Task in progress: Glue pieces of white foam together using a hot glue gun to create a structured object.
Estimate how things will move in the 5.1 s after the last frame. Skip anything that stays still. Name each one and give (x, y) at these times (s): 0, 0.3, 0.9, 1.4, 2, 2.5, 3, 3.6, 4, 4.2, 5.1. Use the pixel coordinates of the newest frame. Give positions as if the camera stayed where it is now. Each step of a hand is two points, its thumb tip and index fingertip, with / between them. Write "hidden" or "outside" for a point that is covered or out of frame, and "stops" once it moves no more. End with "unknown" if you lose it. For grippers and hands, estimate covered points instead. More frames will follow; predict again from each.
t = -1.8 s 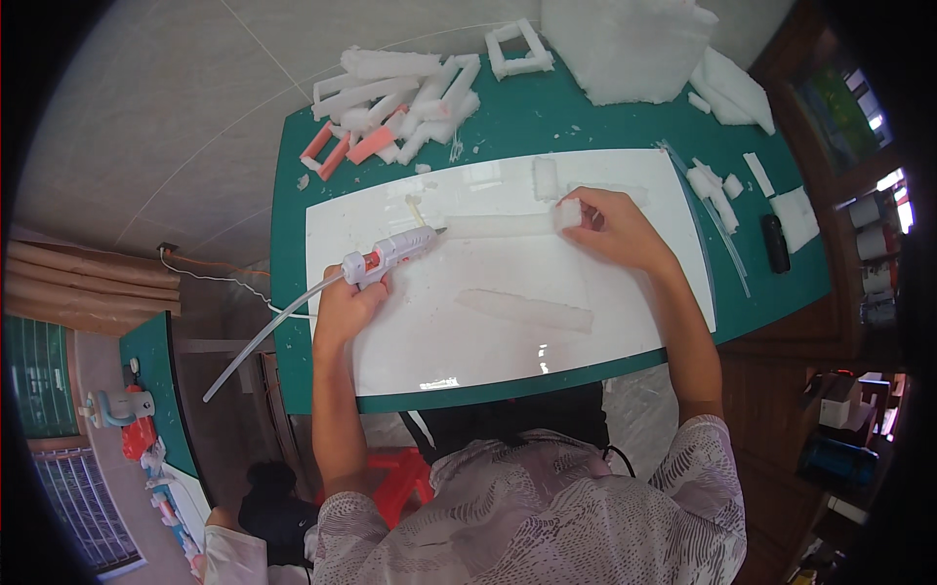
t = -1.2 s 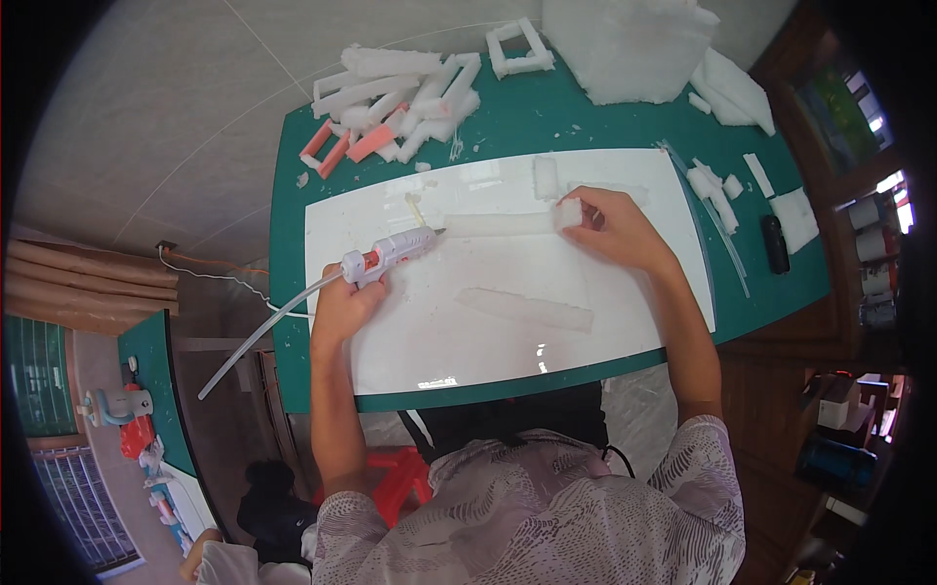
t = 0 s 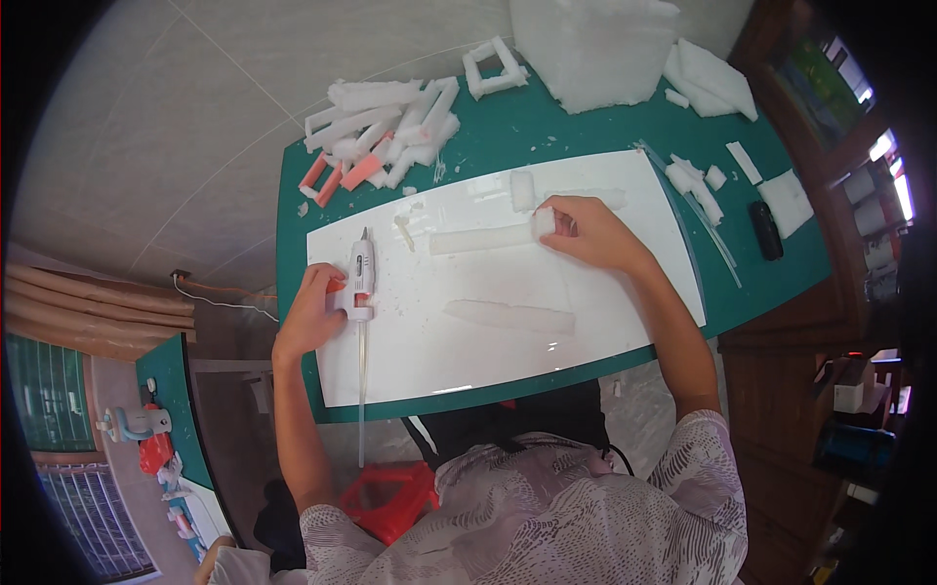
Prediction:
white hot glue gun: (362, 278) (347, 290) stops
small white foam block: (523, 190) (523, 190) (485, 180) (418, 235) (427, 233) (427, 233) (428, 236) (432, 238) (422, 236) (429, 235) (426, 247)
left hand: (340, 311)/(339, 279) (342, 280)/(359, 244) (483, 196)/(489, 173) (416, 246)/(415, 219) (426, 245)/(425, 219) (428, 244)/(428, 220) (430, 247)/(429, 226) (433, 249)/(430, 228) (423, 245)/(420, 218) (429, 247)/(418, 204) (434, 294)/(440, 273)

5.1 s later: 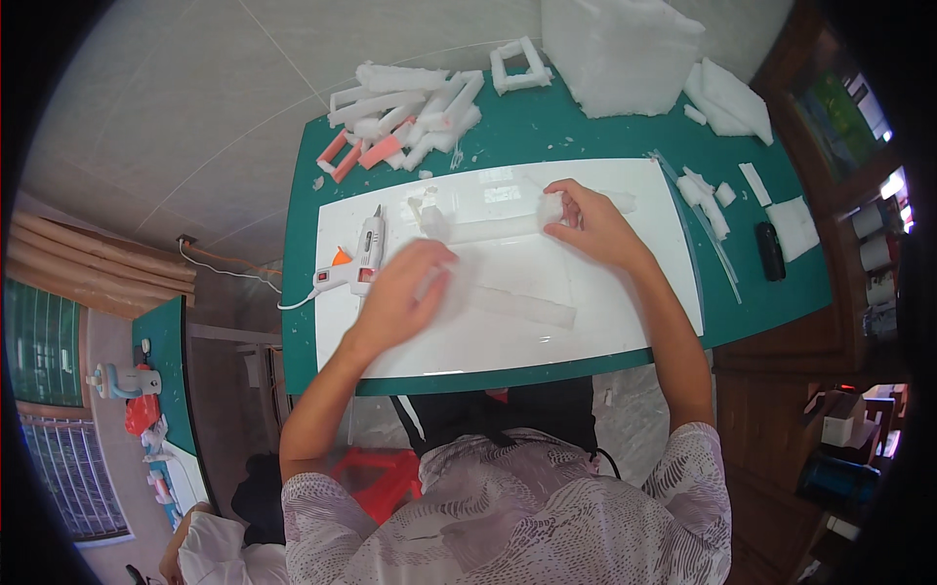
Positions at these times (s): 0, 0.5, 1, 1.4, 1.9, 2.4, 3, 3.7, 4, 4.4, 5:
white hot glue gun: (369, 253) (369, 253) (369, 253) (369, 253) (369, 253) (369, 253) (369, 253) (331, 229) (441, 208) (520, 209) (524, 217)
tapered white foam strip: (512, 304) (512, 304) (511, 306) (486, 224) (487, 205) (475, 297) stops
left hand: (438, 276)/(446, 256) (391, 311)/(403, 295) (519, 332)/(537, 309) (491, 255)/(517, 227) (494, 218)/(520, 200) (488, 312)/(498, 295) (330, 285)/(341, 252) (318, 269)/(315, 241) (382, 251)/(389, 224) (464, 256)/(457, 258) (467, 262)/(454, 264)

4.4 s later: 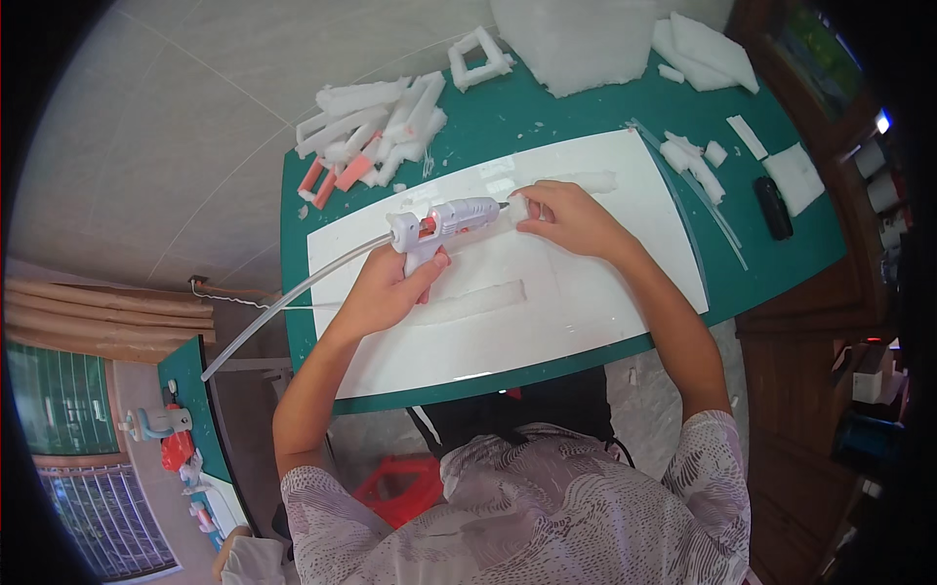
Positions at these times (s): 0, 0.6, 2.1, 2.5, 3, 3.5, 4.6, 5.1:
white hot glue gun: (445, 224) (454, 230) (432, 218) (342, 260) (351, 267) stops
left hand: (444, 263)/(439, 266) (447, 269)/(438, 271) (429, 260)/(426, 255) (348, 294)/(353, 297) (355, 299)/(354, 307) (355, 298)/(352, 306) (355, 296)/(362, 297) (354, 297)/(358, 304)
right hand: (522, 230)/(517, 200) (521, 231)/(516, 201) (523, 230)/(517, 202) (528, 227)/(524, 203) (529, 226)/(527, 203) (529, 226)/(525, 203) (527, 225)/(543, 215) (529, 225)/(535, 209)

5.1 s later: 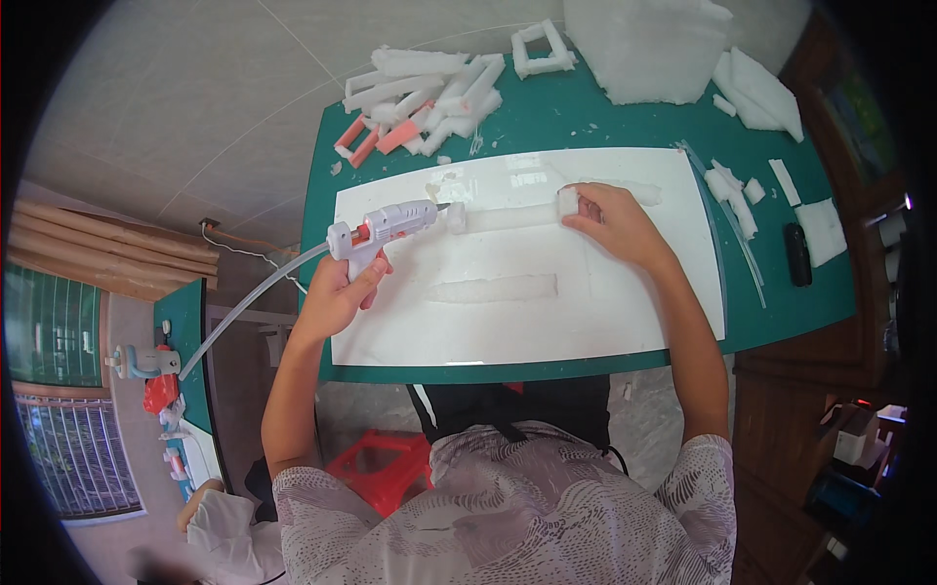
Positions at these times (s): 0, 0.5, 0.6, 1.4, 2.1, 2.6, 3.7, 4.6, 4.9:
white hot glue gun: (388, 227) (387, 233) (388, 233) (376, 263) (373, 269) (369, 291) stops
tapered white foam strip: (495, 288) (495, 288) (495, 288) (495, 288) (495, 288) (496, 287) (513, 193) (507, 191) (505, 189)
left hand: (382, 262)/(384, 269) (380, 265)/(381, 275) (382, 267)/(381, 277) (372, 291)/(369, 274) (347, 308)/(351, 275) (474, 305)/(488, 280) (498, 208)/(554, 193) (480, 189)/(518, 167) (446, 232)/(452, 167)
right hand: (569, 222)/(576, 208) (570, 224)/(572, 205) (570, 224)/(572, 205) (569, 223)/(573, 207) (567, 220)/(580, 213) (570, 222)/(571, 201) (562, 222)/(573, 208) (573, 210)/(572, 190) (576, 207)/(576, 185)

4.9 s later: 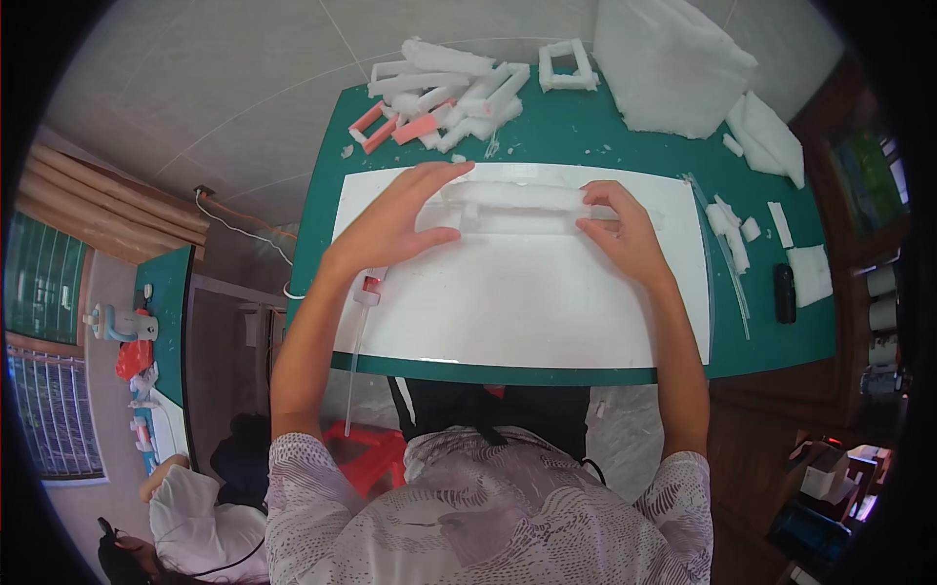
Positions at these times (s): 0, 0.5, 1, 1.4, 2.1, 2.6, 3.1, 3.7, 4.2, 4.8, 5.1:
left hand: (454, 230)/(471, 167) (462, 223)/(467, 165) (462, 225)/(475, 172) (459, 229)/(467, 168) (454, 221)/(452, 199) (454, 211)/(453, 198) (454, 221)/(454, 199) stops

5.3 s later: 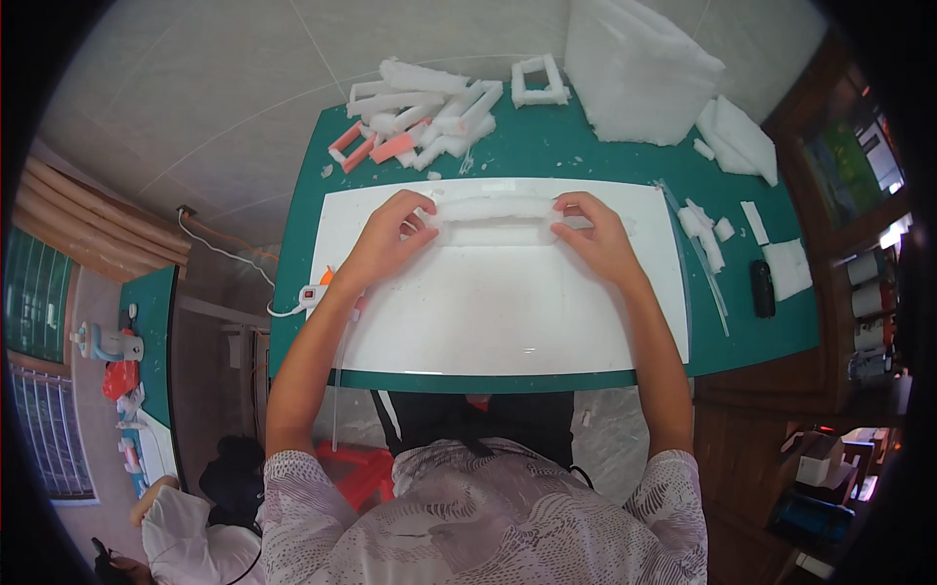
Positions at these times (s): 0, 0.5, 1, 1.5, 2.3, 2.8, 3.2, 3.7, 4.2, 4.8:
small white foam block: (436, 225) (436, 226) (407, 228) (390, 226) (319, 110) (389, 75) stops
small white foam block: (556, 219) (561, 226) (545, 225) (525, 233) (457, 56) (474, 83) stops
tapered white foam strip: (495, 208) (488, 251) (470, 252) (457, 245) (375, 60) (433, 66) stops
long white foam strip: (496, 235) (501, 203) (479, 201) (461, 208) (404, 98) (431, 85) stops
left hand: (433, 234)/(432, 215) (435, 259)/(430, 194) (430, 265)/(419, 188) (415, 261)/(404, 183) (364, 124)/(319, 68) (402, 111)/(423, 60) (347, 195)/(352, 185) (319, 206)/(322, 191) (325, 213)/(326, 205) (347, 218)/(348, 211)
right hand: (556, 229)/(558, 209) (565, 211)/(562, 198) (564, 203)/(555, 193) (560, 203)/(555, 196) (554, 205)/(552, 205) (541, 221)/(540, 232) (540, 231)/(541, 231) (568, 220)/(571, 217) (518, 209)/(515, 194) (433, 151)/(426, 138)

